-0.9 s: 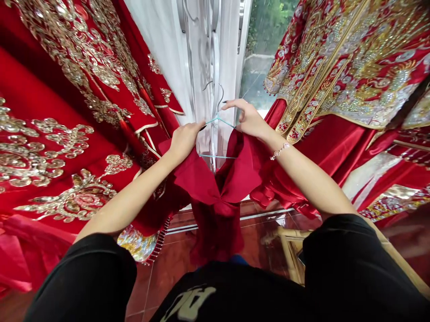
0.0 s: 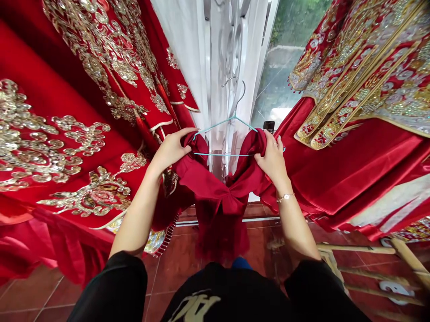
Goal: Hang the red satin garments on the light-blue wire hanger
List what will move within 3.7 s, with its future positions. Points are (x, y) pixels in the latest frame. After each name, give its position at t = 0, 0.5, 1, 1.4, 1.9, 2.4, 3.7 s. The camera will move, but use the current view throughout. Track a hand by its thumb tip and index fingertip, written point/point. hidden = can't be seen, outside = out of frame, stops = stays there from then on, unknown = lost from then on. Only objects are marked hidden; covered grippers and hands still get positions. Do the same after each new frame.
red satin dress: (223, 199) (225, 197) (224, 197) (223, 198) (225, 198) (223, 199) (229, 230)
left hand: (188, 148)/(199, 129) (188, 151)/(198, 131) (192, 152)/(191, 133) (191, 153)/(190, 135) (191, 156)/(191, 136) (186, 151)/(195, 132) (173, 204)/(180, 207)
right hand: (258, 154)/(261, 129) (269, 157)/(262, 133) (262, 151)/(262, 136) (262, 149)/(259, 136) (262, 150)/(259, 134) (274, 143)/(271, 135) (270, 210)/(281, 189)

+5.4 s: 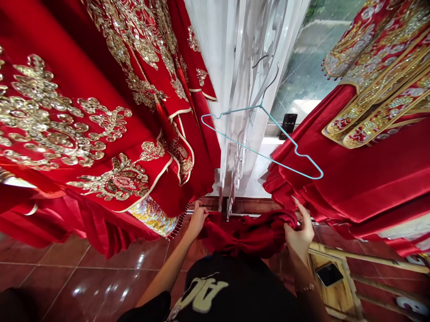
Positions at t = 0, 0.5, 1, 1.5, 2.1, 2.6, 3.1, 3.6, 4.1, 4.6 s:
red satin dress: (245, 234) (245, 231) (244, 230) (239, 223) (244, 225) (244, 230) (234, 228) (242, 224) (252, 207) (246, 215)
light-blue wire hanger: (259, 131) (259, 131) (259, 131) (259, 131) (259, 131) (259, 131) (259, 131) (259, 131) (259, 131) (267, 127)
right hand: (285, 221)/(293, 200) (283, 219)/(294, 197) (274, 216)/(280, 192) (266, 219)/(264, 192) (266, 224)/(265, 199) (276, 220)/(268, 208) (236, 219)/(241, 212) (294, 194)/(284, 184) (303, 135)/(300, 130) (295, 145)/(294, 141)

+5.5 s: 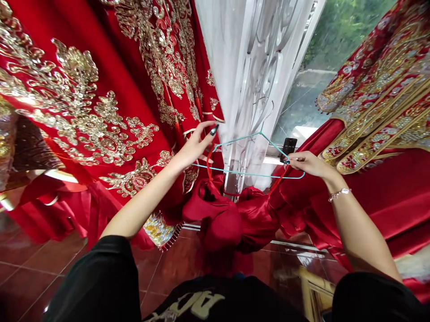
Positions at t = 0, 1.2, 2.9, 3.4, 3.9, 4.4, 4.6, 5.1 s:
red satin dress: (227, 222) (226, 218) (233, 214) (235, 215) (242, 209) (242, 207) (240, 207) (234, 204)
left hand: (215, 136)/(216, 127) (194, 174)/(197, 176) (215, 157)/(215, 149) (214, 156)/(215, 148) (215, 154)/(217, 148) (216, 156)/(218, 150) (218, 157)/(220, 149) (202, 177)/(202, 179)
right hand: (285, 163)/(290, 169) (286, 163)/(283, 163) (272, 205)/(269, 203) (284, 207)/(284, 208) (330, 177)/(330, 172) (307, 157)/(304, 153) (327, 140)/(326, 138) (290, 158)/(284, 145)

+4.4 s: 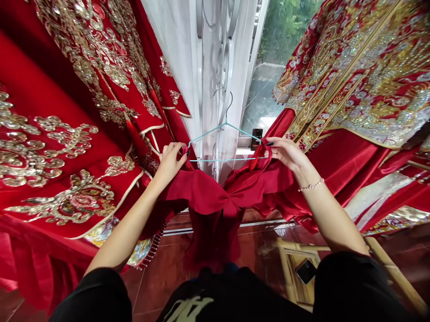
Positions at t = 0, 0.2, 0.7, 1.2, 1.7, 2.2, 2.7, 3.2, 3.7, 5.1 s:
red satin dress: (218, 202) (217, 202) (211, 201) (207, 200) (217, 201) (216, 196) (215, 199) (219, 204) (214, 202) (214, 202)
left hand: (185, 155)/(187, 148) (187, 155)/(188, 147) (171, 180)/(172, 182) (182, 136)/(180, 137) (205, 144)/(207, 131) (208, 139)/(211, 130) (206, 139)/(210, 128) (205, 136)/(214, 129) (192, 153)/(194, 131) (181, 151)/(182, 134)
right hand: (269, 145)/(266, 141) (283, 128)/(281, 126) (256, 148)/(250, 136) (257, 149)/(250, 143) (266, 153)/(265, 142) (257, 155)/(257, 151) (263, 166)/(264, 164) (254, 134)/(249, 132) (259, 151)/(262, 136) (254, 158)/(258, 137)

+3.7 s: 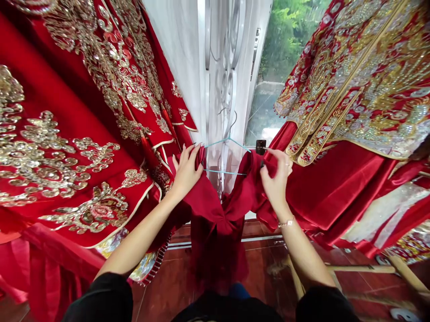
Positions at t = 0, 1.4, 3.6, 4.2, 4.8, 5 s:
red satin dress: (220, 213) (220, 213) (241, 245) (238, 245) stops
left hand: (199, 164)/(201, 144) (188, 162)/(190, 147) (190, 235)/(192, 238) (184, 249)/(190, 245) (178, 249)/(183, 240) (179, 241)/(182, 241)
right hand: (263, 162)/(265, 147) (259, 169)/(262, 148) (279, 222)/(290, 222) (273, 222)/(282, 221) (274, 222)/(283, 223) (276, 222)/(286, 224)

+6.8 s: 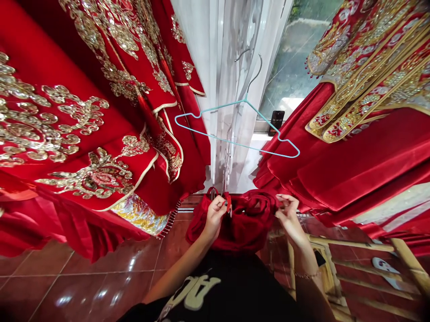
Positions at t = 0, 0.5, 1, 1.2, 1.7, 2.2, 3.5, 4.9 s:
red satin dress: (236, 222) (228, 229) (232, 213) (235, 206) (226, 207) (223, 204) (225, 203) (222, 189)
left hand: (230, 203)/(223, 208) (237, 206)/(229, 213) (172, 192)/(176, 181) (169, 183)/(173, 170) (161, 145)/(169, 149) (158, 107)/(169, 124) (196, 183)/(192, 191) (174, 126)/(163, 111)
right hand: (277, 211)/(284, 198) (239, 202)/(241, 210) (309, 172)/(310, 161) (297, 158)/(300, 147) (297, 145)/(285, 144) (297, 139)/(286, 137) (266, 176)/(264, 175) (292, 151)/(332, 131)

